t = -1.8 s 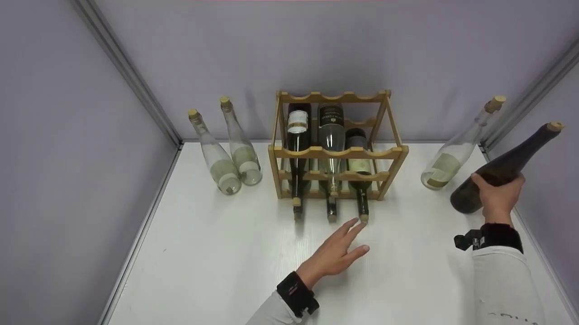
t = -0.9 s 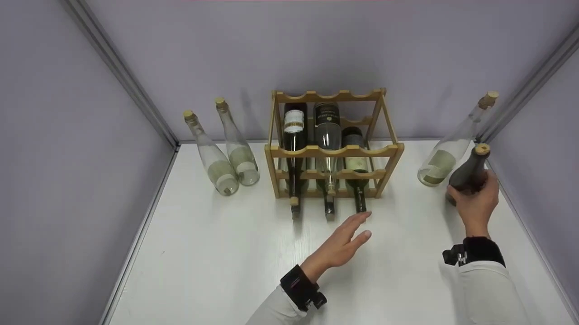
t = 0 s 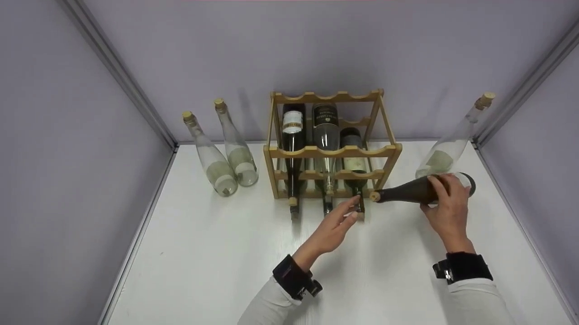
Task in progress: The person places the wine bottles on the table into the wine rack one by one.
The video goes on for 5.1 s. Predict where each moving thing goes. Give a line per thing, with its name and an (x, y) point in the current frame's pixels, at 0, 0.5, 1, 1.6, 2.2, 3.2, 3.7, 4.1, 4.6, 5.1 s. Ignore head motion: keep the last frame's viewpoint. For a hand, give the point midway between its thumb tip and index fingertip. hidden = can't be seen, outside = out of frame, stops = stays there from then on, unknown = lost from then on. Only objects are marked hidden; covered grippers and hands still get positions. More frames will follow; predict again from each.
dark wine bottle with white label: (425, 189) (407, 198) (399, 201) (396, 202) (391, 203) (356, 200) (343, 196) (339, 191) (344, 185) (351, 184)
left hand: (358, 204) (360, 203) (366, 217) (360, 220) (351, 221) (317, 221) (305, 219) (302, 215) (312, 214) (327, 216)
right hand: (426, 190) (404, 199) (393, 203) (385, 205) (386, 206) (411, 197) (406, 199) stops

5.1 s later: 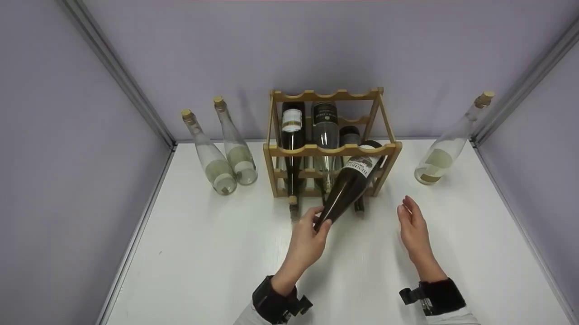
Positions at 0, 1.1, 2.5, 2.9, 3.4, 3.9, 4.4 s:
dark wine bottle with white label: (351, 182) (365, 174) (363, 156) (361, 151) (360, 145) stops
left hand: (327, 214) (363, 214) (374, 202) (373, 194) (371, 188) stops
right hand: (403, 200) (404, 202) (393, 195) (389, 195) stops

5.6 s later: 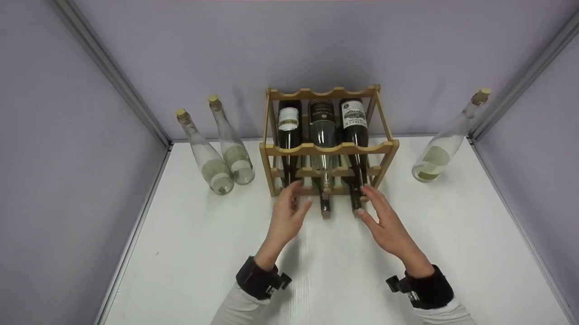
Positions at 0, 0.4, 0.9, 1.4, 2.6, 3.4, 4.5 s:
clear bottle with white and gold label: (207, 157) (207, 157) (207, 157) (207, 157) (206, 156) (209, 165) (242, 189)
left hand: (305, 189) (273, 186) (245, 188) (218, 185) (203, 160) (213, 166) (242, 186)
right hand: (358, 198) (338, 209) (316, 221) (298, 225) (278, 224) (273, 219) (282, 203)

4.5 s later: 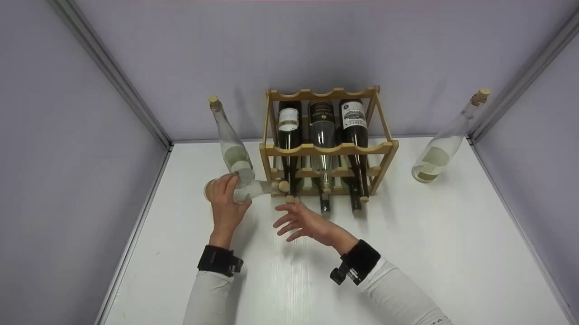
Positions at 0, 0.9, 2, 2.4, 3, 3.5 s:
clear bottle with white and gold label: (242, 190) (249, 197) (250, 193) (258, 185) (277, 166) (295, 149)
left hand: (242, 187) (250, 195) (259, 193) (273, 194) (276, 194) (298, 191)
right hand: (282, 204) (286, 206) (289, 215) (299, 214) (318, 206) (329, 194)

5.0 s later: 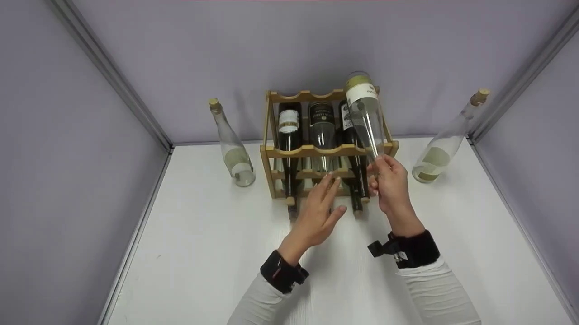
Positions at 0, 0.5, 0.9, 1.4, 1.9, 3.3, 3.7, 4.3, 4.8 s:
left hand: (340, 192) (344, 190) (344, 190) (344, 191) (343, 192) (358, 205) (363, 209) (370, 214) (374, 216)
right hand: (374, 156) (373, 149) (374, 148) (373, 151) (374, 150) (406, 166) (428, 161) (449, 153) (457, 139)

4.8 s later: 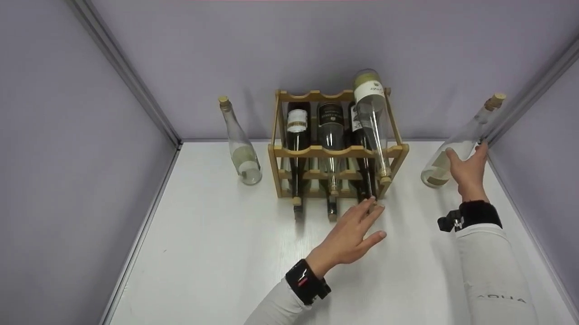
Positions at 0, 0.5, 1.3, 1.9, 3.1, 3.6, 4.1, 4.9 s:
clear bottle with white and gold label: (459, 146) (459, 146) (457, 155) (443, 169) (419, 197) (414, 200) (418, 198) (432, 184)
right hand: (469, 144) (466, 139) (457, 146) (435, 161) (405, 200) (395, 208) (394, 210) (426, 195)

